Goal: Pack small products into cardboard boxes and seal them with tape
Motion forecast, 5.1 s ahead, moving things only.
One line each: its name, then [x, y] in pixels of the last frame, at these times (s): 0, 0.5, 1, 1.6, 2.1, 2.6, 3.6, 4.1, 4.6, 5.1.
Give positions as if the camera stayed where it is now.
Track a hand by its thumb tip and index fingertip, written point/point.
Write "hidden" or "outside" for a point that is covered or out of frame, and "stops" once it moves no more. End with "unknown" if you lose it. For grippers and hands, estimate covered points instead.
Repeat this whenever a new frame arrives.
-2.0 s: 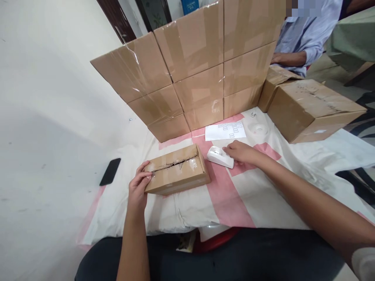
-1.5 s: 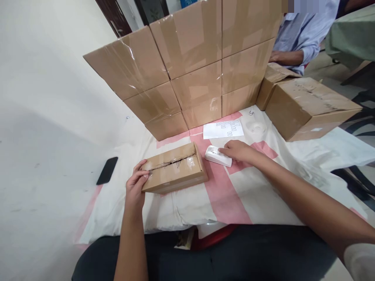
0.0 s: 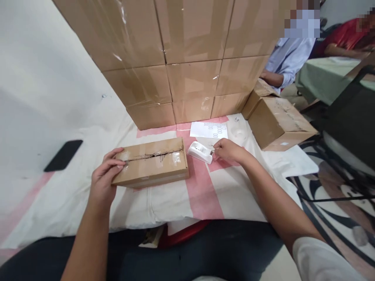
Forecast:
long cardboard box: [151, 162] [148, 164] [148, 163] [146, 163] [144, 162] [144, 162] [147, 163] [148, 163] [134, 167] [29, 203]
strip of clear tape: hidden hidden hidden hidden hidden hidden hidden [211, 156] [193, 166] [89, 196]
left hand: [125, 165]/[124, 165] [125, 164]/[127, 163] [125, 165]/[126, 163] [124, 163]/[124, 164] [125, 165]/[124, 169] [126, 165]/[123, 165] [124, 164]/[123, 162] [123, 164]/[123, 163] [110, 167]/[117, 165] [79, 208]/[81, 201]
right hand: [216, 156]/[223, 153] [210, 151]/[220, 150] [208, 151]/[221, 156] [210, 153]/[224, 157] [210, 152]/[223, 159] [211, 153]/[222, 158] [212, 155]/[222, 159] [214, 153]/[224, 157] [198, 164]/[215, 171] [93, 213]/[126, 221]

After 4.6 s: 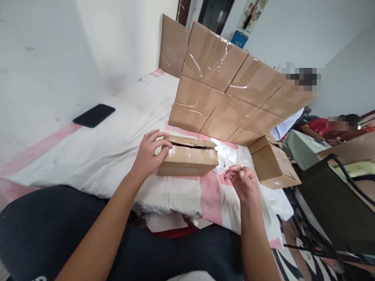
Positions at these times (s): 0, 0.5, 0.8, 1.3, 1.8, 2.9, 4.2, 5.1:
long cardboard box: [186, 155] [163, 152] [163, 152] [163, 152] [173, 157] [180, 160] stops
strip of clear tape: [229, 172] [183, 164] [183, 169] [164, 154] [161, 147] [169, 149] [170, 150] [166, 151]
left hand: [168, 147]/[172, 148] [183, 168]/[187, 165] [179, 167]/[182, 173] [125, 132]/[134, 140] [157, 148]/[159, 143] [171, 152]/[171, 137] [167, 148]/[173, 142] [167, 150]/[170, 143]
right hand: [240, 172]/[244, 182] [180, 176]/[201, 191] [184, 175]/[191, 187] [201, 169]/[199, 180] [182, 151]/[181, 140] [182, 153]/[180, 142] [182, 154]/[181, 142] [179, 150]/[180, 140]

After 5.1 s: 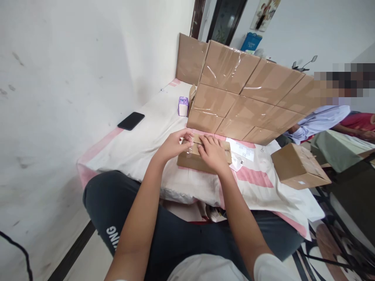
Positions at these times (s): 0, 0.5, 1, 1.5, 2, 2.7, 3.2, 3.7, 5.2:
long cardboard box: [203, 153] [204, 153] [205, 153] [204, 152] [203, 150] [204, 152] [204, 151] [202, 150] [241, 155]
white sheet of labels: [241, 150] [241, 150] [241, 150] [241, 150] [241, 150] [241, 150] [241, 150] [234, 148] [269, 160]
left hand: [191, 144]/[193, 139] [191, 143]/[194, 137] [193, 143]/[197, 137] [193, 140]/[195, 136] [196, 129]/[194, 136] [196, 141]/[196, 136] [194, 143]/[194, 133] [194, 141]/[190, 132] [268, 175]/[277, 160]
right hand: [200, 145]/[200, 137] [200, 145]/[200, 137] [199, 146]/[200, 138] [199, 146]/[199, 138] [198, 146]/[200, 137] [199, 148]/[200, 139] [233, 146]/[230, 146] [244, 156]/[247, 150] [283, 163]/[276, 162]

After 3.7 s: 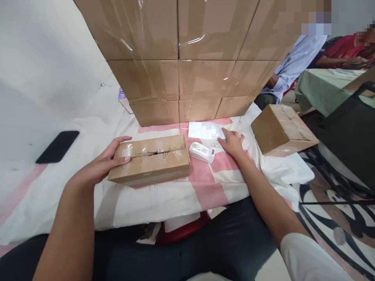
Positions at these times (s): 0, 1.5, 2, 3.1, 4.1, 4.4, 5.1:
long cardboard box: [151, 160] [184, 164] stops
white sheet of labels: [207, 131] [213, 149] [212, 156] [209, 155] [211, 137] stops
small white label sticker: hidden hidden hidden hidden [216, 178] [208, 180] [205, 160]
left hand: [130, 154]/[130, 139] [236, 173]/[241, 152] [239, 175]/[257, 150] [255, 168]/[255, 143] [214, 177]/[205, 184] [207, 180]/[200, 184] [176, 168]/[168, 163]
right hand: [219, 138]/[221, 129] [249, 157]/[242, 154] [247, 174]/[253, 172] [255, 170]/[262, 173] [224, 189]/[215, 184] [213, 179]/[210, 184] [207, 157]/[205, 165]

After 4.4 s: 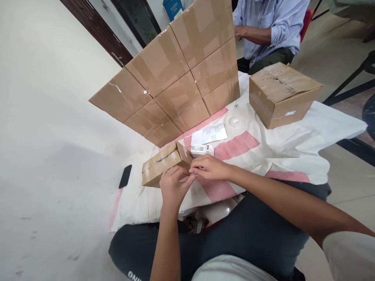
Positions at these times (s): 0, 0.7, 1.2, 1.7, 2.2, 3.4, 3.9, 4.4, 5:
long cardboard box: [164, 164] [164, 164] [167, 172] [170, 169] [170, 169] [163, 174] stops
small white label sticker: [192, 173] [192, 157] [187, 161] [185, 176] [183, 191] [188, 172] [189, 170] [188, 171] [187, 173]
left hand: [193, 173]/[188, 177] [165, 170]/[163, 168] [137, 183]/[151, 174] [176, 178]/[173, 179] [179, 193]/[179, 193] [149, 184]/[147, 188] [149, 184]/[148, 188] [150, 185]/[148, 187] [152, 183]/[150, 186]
right hand: [190, 171]/[194, 175] [192, 155]/[195, 161] [189, 159]/[192, 161] [185, 172]/[188, 175] [183, 191]/[189, 189] [192, 172]/[186, 171] [190, 169]/[188, 168] [190, 171]/[187, 165] [190, 174]/[186, 175]

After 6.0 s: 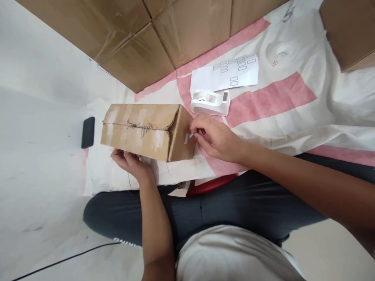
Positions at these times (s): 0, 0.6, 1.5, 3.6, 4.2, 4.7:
long cardboard box: [148, 133] [146, 131] [148, 124] hidden hidden hidden
left hand: [128, 148]/[124, 150] [129, 148]/[125, 151] [131, 149]/[126, 147] [138, 145]/[142, 138] [139, 146]/[142, 138] [130, 147]/[137, 140]
right hand: [198, 133]/[190, 134] [194, 140]/[186, 137] [195, 135]/[185, 127] unknown

